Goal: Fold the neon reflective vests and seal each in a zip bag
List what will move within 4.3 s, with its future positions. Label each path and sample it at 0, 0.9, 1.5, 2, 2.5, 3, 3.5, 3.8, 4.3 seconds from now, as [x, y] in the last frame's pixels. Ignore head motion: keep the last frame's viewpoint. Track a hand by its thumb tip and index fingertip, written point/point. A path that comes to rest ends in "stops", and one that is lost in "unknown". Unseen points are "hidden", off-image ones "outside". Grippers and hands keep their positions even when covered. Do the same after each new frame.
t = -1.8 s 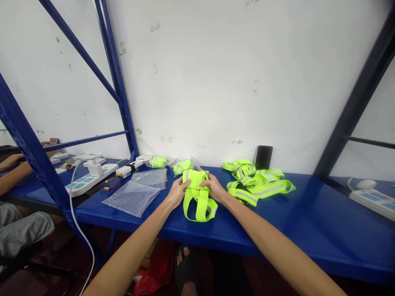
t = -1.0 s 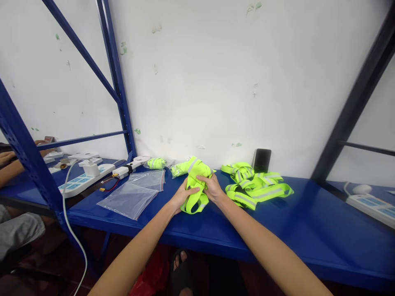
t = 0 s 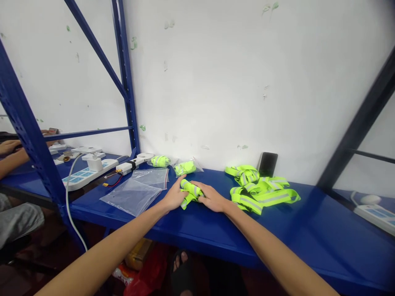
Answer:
neon yellow reflective vest: [191, 192] [188, 198] [190, 197] [179, 193] [180, 194] [185, 189] [188, 190] [182, 193] [181, 205]
clear plastic zip bag: [131, 197] [131, 197] [131, 197] [135, 200] [144, 193] [151, 184] [157, 196] [151, 208] [159, 218]
left hand: [187, 194]/[185, 176] [187, 194]/[187, 187] [188, 191]/[185, 192] [139, 212]/[154, 183] [158, 202]/[162, 189] [170, 181]/[172, 181] [178, 203]/[182, 179] [176, 205]/[178, 179] [189, 216]/[188, 196]
right hand: [198, 202]/[188, 183] [190, 193]/[185, 190] [188, 192]/[187, 191] [180, 192]/[178, 185] [181, 191]/[179, 184] [187, 185]/[185, 179] [189, 185]/[187, 180] [183, 192]/[185, 188] [189, 186]/[186, 184]

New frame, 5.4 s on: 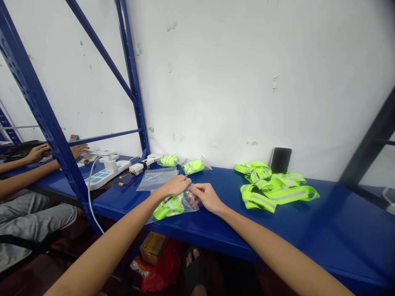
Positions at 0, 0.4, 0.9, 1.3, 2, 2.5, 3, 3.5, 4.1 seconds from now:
neon yellow reflective vest: [169, 207] [171, 204] [173, 203] [173, 202] [174, 204] [173, 204] [175, 201] [175, 204] [179, 210]
clear plastic zip bag: [173, 206] [175, 200] [178, 198] [178, 197] [179, 200] [178, 199] [177, 198] [175, 201] [179, 207]
left hand: [190, 180]/[188, 190] [189, 179]/[189, 182] [191, 178]/[191, 181] [191, 177]/[192, 181] [195, 180]/[194, 184] [190, 180]/[189, 184] [187, 173]/[188, 176] [190, 180]/[190, 182] [191, 183]/[191, 183]
right hand: [189, 187]/[188, 193] [191, 188]/[195, 189] [193, 187]/[194, 191] [194, 187]/[193, 192] [196, 185]/[195, 189] [192, 188]/[195, 195] [194, 185]/[195, 190] stops

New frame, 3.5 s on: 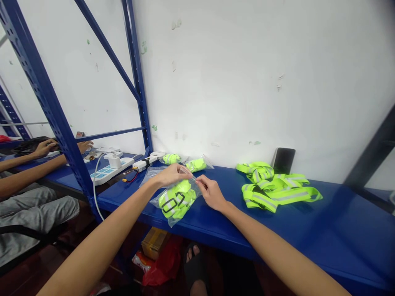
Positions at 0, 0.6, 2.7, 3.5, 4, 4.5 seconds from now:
neon yellow reflective vest: [177, 201] [181, 207] [214, 162] stops
neon yellow reflective vest: [280, 193] [280, 193] [259, 195] [212, 229] [195, 223] [202, 217]
clear plastic zip bag: [178, 197] [181, 204] [215, 162] stops
left hand: [193, 177]/[192, 179] [193, 180]/[193, 181] [190, 192]/[193, 188] [194, 187]/[197, 185] [189, 176]/[187, 174] [195, 182]/[192, 174]
right hand: [199, 183]/[197, 186] [199, 184]/[197, 187] [238, 187]/[235, 186] [214, 193]/[214, 179] [201, 186]/[201, 187] [207, 172]/[204, 175]

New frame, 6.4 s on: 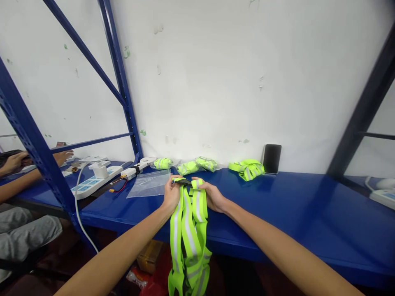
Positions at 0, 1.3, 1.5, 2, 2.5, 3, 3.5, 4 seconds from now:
neon yellow reflective vest: [189, 233] [197, 231] [197, 232] [193, 230] [199, 215] [198, 207] [200, 192] [207, 189]
left hand: [183, 181]/[182, 180] [190, 187]/[190, 180] [191, 181]/[196, 176] [186, 177]/[198, 180] [192, 193]/[193, 180] [187, 191]/[190, 177] [202, 193]/[201, 180] [207, 195]/[206, 182]
right hand: [198, 187]/[192, 180] [200, 185]/[201, 173] [200, 184]/[202, 172] [201, 186]/[202, 181] [200, 183]/[199, 179] [201, 185]/[199, 184] [201, 189]/[206, 172] [211, 176]/[219, 166]

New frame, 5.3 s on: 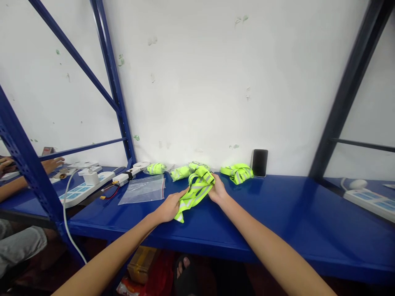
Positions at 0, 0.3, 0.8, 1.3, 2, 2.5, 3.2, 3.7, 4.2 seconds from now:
neon yellow reflective vest: [196, 191] [197, 191] [187, 194] [181, 195] [183, 197] [182, 201] stops
left hand: [179, 203]/[191, 187] [179, 207]/[191, 188] [180, 192]/[181, 188] unknown
right hand: [209, 173]/[208, 174] [207, 176]/[209, 173] [198, 195]/[188, 189] [180, 210]/[178, 190] [187, 193]/[190, 201] [189, 191]/[184, 182] [186, 191]/[185, 197] [185, 196]/[182, 192] [180, 214]/[177, 191]

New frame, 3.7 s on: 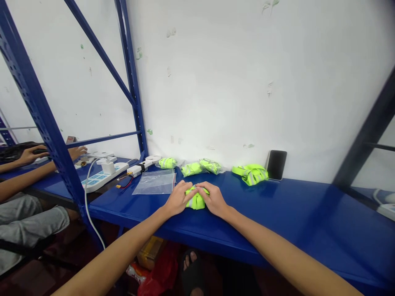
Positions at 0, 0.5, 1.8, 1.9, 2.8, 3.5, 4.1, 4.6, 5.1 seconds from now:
neon yellow reflective vest: [196, 198] [196, 198] [204, 191] [204, 191] [201, 194] [203, 198] [205, 198] [203, 197] [206, 197]
clear plastic zip bag: [154, 183] [154, 183] [154, 188] [155, 189] [164, 192] [166, 200] [166, 196] [165, 193] [169, 196]
left hand: [195, 191]/[190, 197] [190, 186]/[192, 192] [171, 194]/[171, 180] [173, 198]/[173, 181] [185, 209]/[186, 175] [187, 219]/[191, 188] [195, 211]/[195, 189] [199, 211]/[198, 188] [201, 207]/[199, 183]
right hand: [197, 192]/[194, 189] [192, 210]/[190, 187] [204, 184]/[205, 182] [204, 184]/[205, 182] [200, 185]/[201, 186] [199, 191]/[201, 191] [202, 190]/[202, 191] [202, 190]/[202, 190] [203, 186]/[203, 189]

